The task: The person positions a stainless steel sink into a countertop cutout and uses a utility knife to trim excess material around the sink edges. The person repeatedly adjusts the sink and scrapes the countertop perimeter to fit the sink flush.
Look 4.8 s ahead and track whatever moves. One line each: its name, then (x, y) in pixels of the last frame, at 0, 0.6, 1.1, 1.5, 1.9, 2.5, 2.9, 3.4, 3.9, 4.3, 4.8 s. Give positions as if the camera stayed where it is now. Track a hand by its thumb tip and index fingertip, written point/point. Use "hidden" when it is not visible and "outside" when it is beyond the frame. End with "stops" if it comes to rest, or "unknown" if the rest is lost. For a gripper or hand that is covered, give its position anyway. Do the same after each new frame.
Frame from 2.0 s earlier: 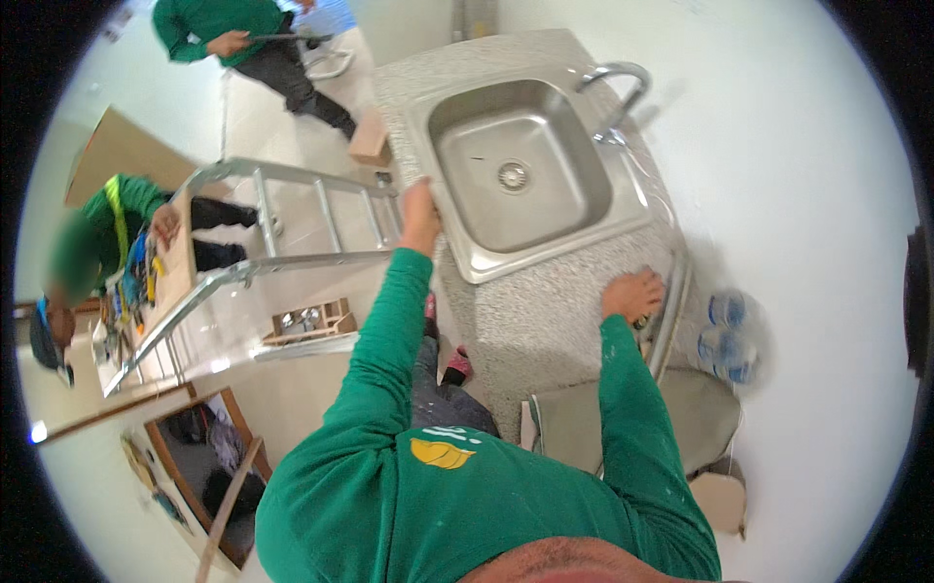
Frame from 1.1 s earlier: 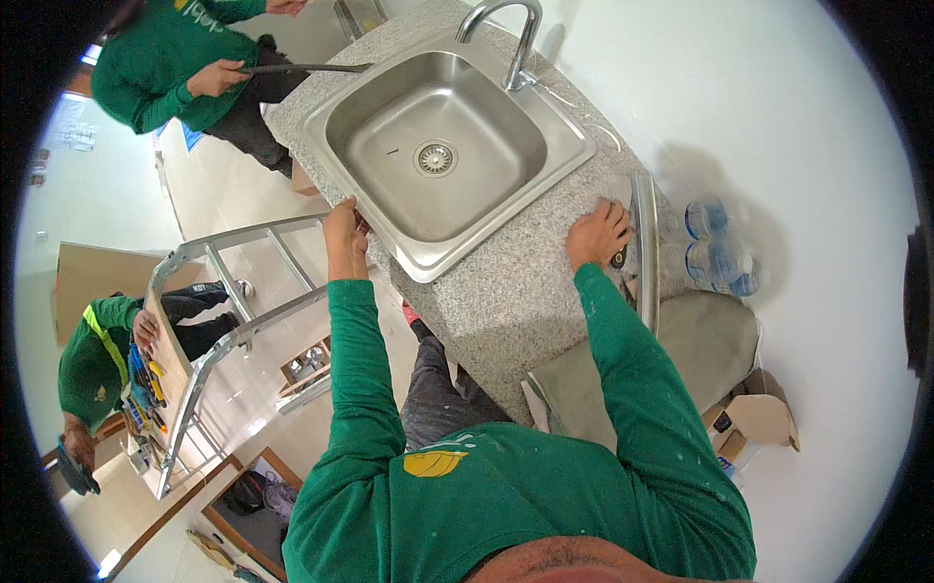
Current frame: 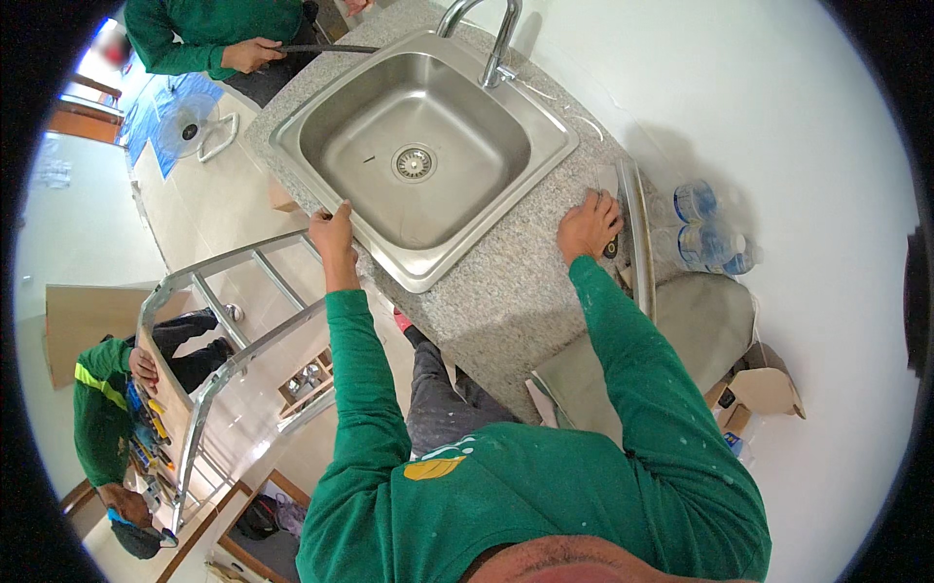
stainless steel sink with faucet: (419, 156) (415, 157) (414, 155) (413, 156) (412, 154) (412, 155) (414, 156) (414, 155) (403, 152) (399, 150) (409, 150)
left hand: (345, 199)/(338, 206) (342, 195)/(333, 204) (345, 202)/(338, 214) (344, 191)/(335, 215) (344, 191)/(337, 216) (346, 193)/(343, 213) (348, 194)/(344, 216) (343, 194)/(336, 215) (347, 198)/(340, 219) (354, 203)/(351, 218) (356, 209)/(353, 225)

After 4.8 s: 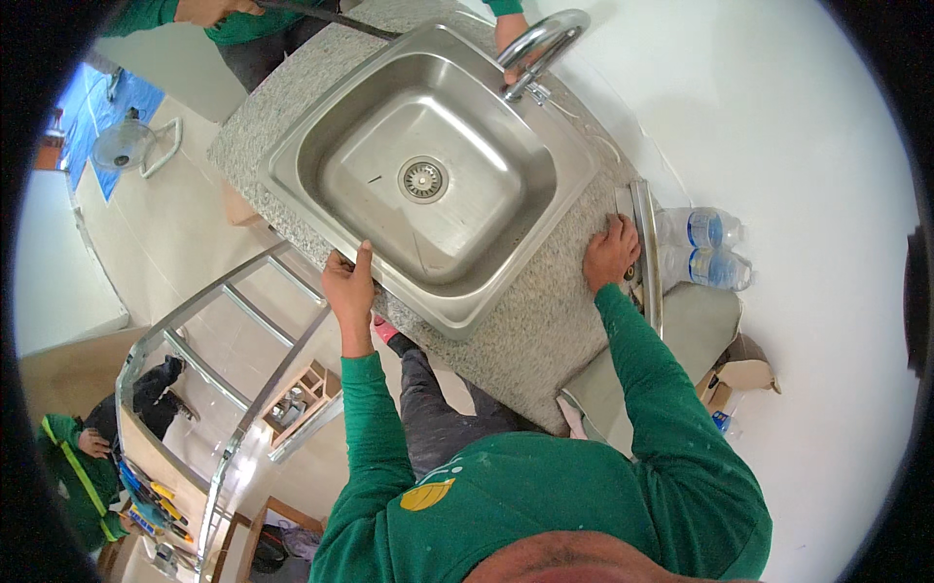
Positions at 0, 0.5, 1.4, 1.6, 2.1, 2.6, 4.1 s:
stainless steel sink with faucet: (428, 175) (452, 179) (448, 178) (449, 179) (501, 197) (501, 197) (487, 198)
putty knife with black and yellow handle: (630, 245) (606, 223) (599, 203) (599, 200) (612, 196) hidden (608, 192)
long aluminium strip: (649, 259) (649, 259) (649, 259) (649, 259) (649, 259) (652, 295) (648, 345)
left hand: (363, 243)/(359, 262) (342, 241)/(335, 261) (325, 244)/(320, 255) (326, 245)/(323, 258) (433, 248)/(400, 239) (627, 195)/(626, 180) (514, 244)/(494, 234)
right hand: (600, 233)/(611, 216) (603, 251)/(614, 227) (581, 221)/(591, 202) (586, 213)/(594, 197) (602, 206)/(605, 189) (590, 216)/(600, 209) (604, 201)/(607, 185)

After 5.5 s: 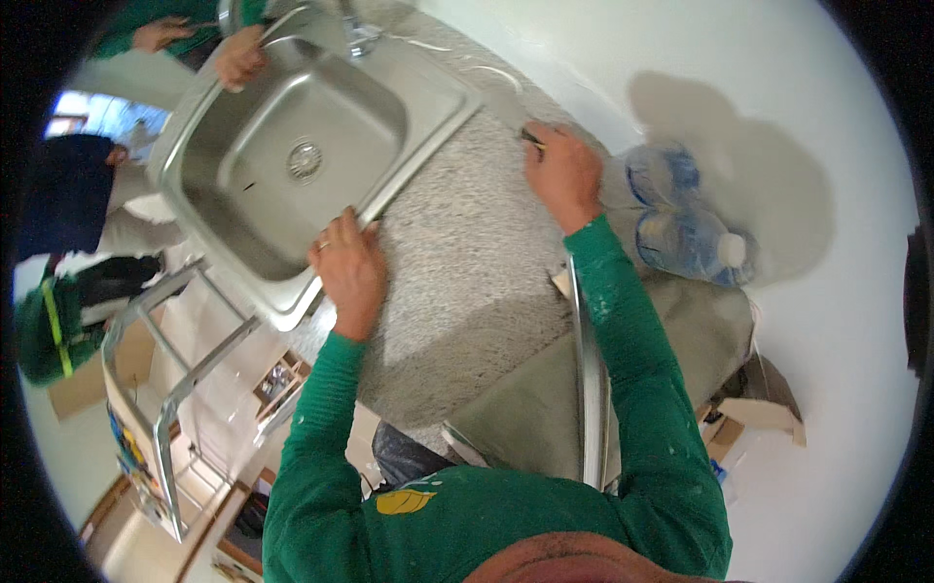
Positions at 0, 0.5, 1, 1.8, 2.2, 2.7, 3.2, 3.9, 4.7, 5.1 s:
stainless steel sink with faucet: (306, 157) (307, 157) (307, 157) (305, 157) (307, 154) (313, 149) (320, 140) (319, 156) (324, 145) (324, 145)
putty knife with black and yellow handle: (525, 134) (533, 133) (534, 180) (508, 187) (511, 190) (469, 94) (461, 67) (454, 66) (509, 78) (519, 68)
thin white strip of sealant: (482, 66) (482, 66) (482, 66) (482, 66) (482, 66) (482, 66) (482, 66) (482, 66) (401, 27) (485, 78)
left hand: (373, 222)/(352, 205) (377, 220)/(356, 203) (381, 219)/(360, 203) (299, 269)/(265, 276) (277, 263)/(250, 259) (398, 209)/(374, 181) (311, 74)/(307, 53) (313, 13)/(309, 2) (446, 76)/(443, 59) (473, 73)/(469, 55)
right hand: (534, 144)/(535, 125) (535, 152)/(538, 128) (536, 204)/(542, 177) (503, 217)/(515, 183) (508, 213)/(523, 181) (482, 104)/(487, 89) (466, 75)/(475, 67) (464, 81)/(470, 72) (519, 97)/(530, 82) (531, 94)/(548, 76)

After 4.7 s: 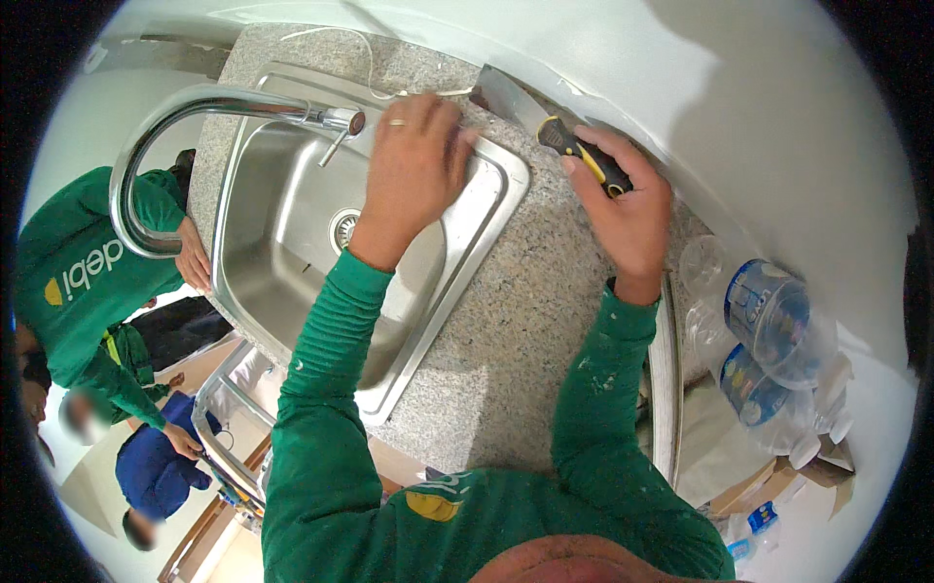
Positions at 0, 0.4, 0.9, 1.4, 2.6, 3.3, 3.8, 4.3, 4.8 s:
putty knife with black and yellow handle: (553, 133) (564, 125) (596, 161) (615, 172) (609, 170) (604, 176) (587, 152) (606, 214) (604, 236)
thin white strip of sealant: (382, 90) (521, 135) (516, 146) (536, 188) stops
left hand: (468, 139)/(457, 112) (502, 133)/(489, 101) (612, 180)/(620, 154) (638, 169)/(638, 170) (639, 146)/(644, 142) (642, 152)/(635, 157) (622, 133)/(616, 137) (630, 188)/(632, 187) (578, 289)/(575, 261)
right hand: (572, 162)/(583, 132) (588, 164)/(610, 135) (621, 181)/(634, 172) (645, 193)/(653, 183) (669, 194)/(666, 179) (666, 192)/(662, 193) (645, 174)/(646, 175) (634, 212)/(634, 202) (629, 250)/(623, 227)

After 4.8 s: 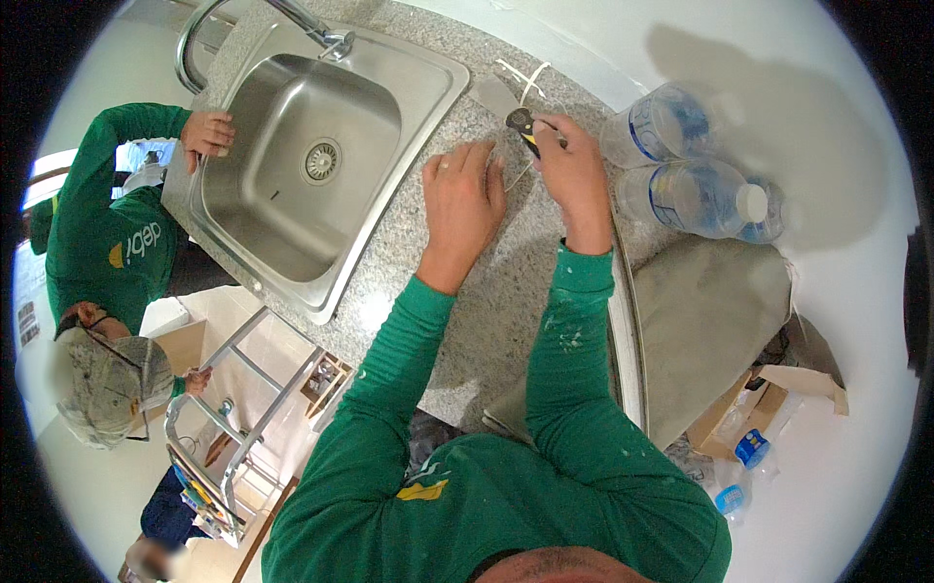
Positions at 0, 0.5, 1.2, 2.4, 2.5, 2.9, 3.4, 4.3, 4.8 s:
putty knife with black and yellow handle: (521, 121) (488, 108) (483, 86) (516, 79) (516, 78) (522, 80) (507, 74) (501, 75) (493, 69)
thin white strip of sealant: (527, 83) (526, 94) (527, 71) (495, 53) (494, 51) (494, 48) (490, 48) stops
left hand: (502, 158)/(498, 139) (523, 114)/(518, 136) (515, 84)/(520, 110) (554, 69)/(548, 77) (557, 73)/(549, 77) (555, 69)/(550, 72) (539, 61)/(537, 62) (532, 57)/(530, 59) (530, 56)/(528, 58)
right hand: (542, 125)/(538, 118) (504, 140)/(508, 121) (506, 132)/(509, 128) (566, 73)/(562, 75) (567, 75)/(561, 75) (565, 68)/(557, 65) (555, 63)/(549, 61) (549, 57)/(541, 54) (547, 58)/(540, 56)

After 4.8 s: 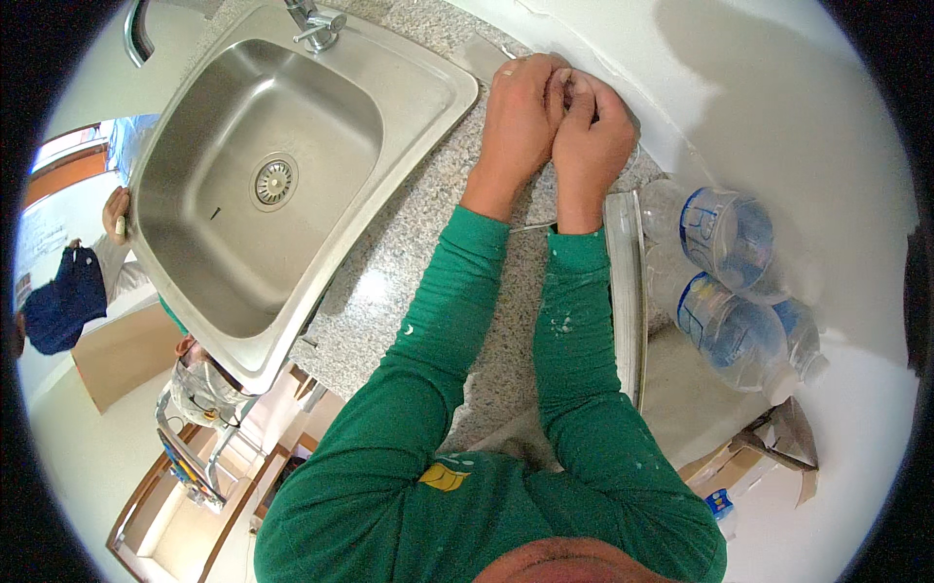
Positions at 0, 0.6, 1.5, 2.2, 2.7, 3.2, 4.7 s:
putty knife with black and yellow handle: (514, 85) (532, 76) (555, 65) (528, 69) hidden hidden (532, 90)
thin white strip of sealant: (508, 52) (528, 125) (549, 226) (538, 246) hidden hidden (537, 258)
left hand: (562, 76)/(559, 77) (572, 80)/(565, 68) (597, 65)/(587, 54) (580, 70)/(573, 65) (583, 72)/(571, 67) (587, 72)/(574, 66) (473, 52)/(474, 39)
right hand: (582, 81)/(574, 75) (586, 88)/(579, 76) (606, 65)/(600, 64) (592, 67)/(592, 66) (594, 64)/(594, 70) (596, 65)/(594, 69) (576, 76)/(576, 74)

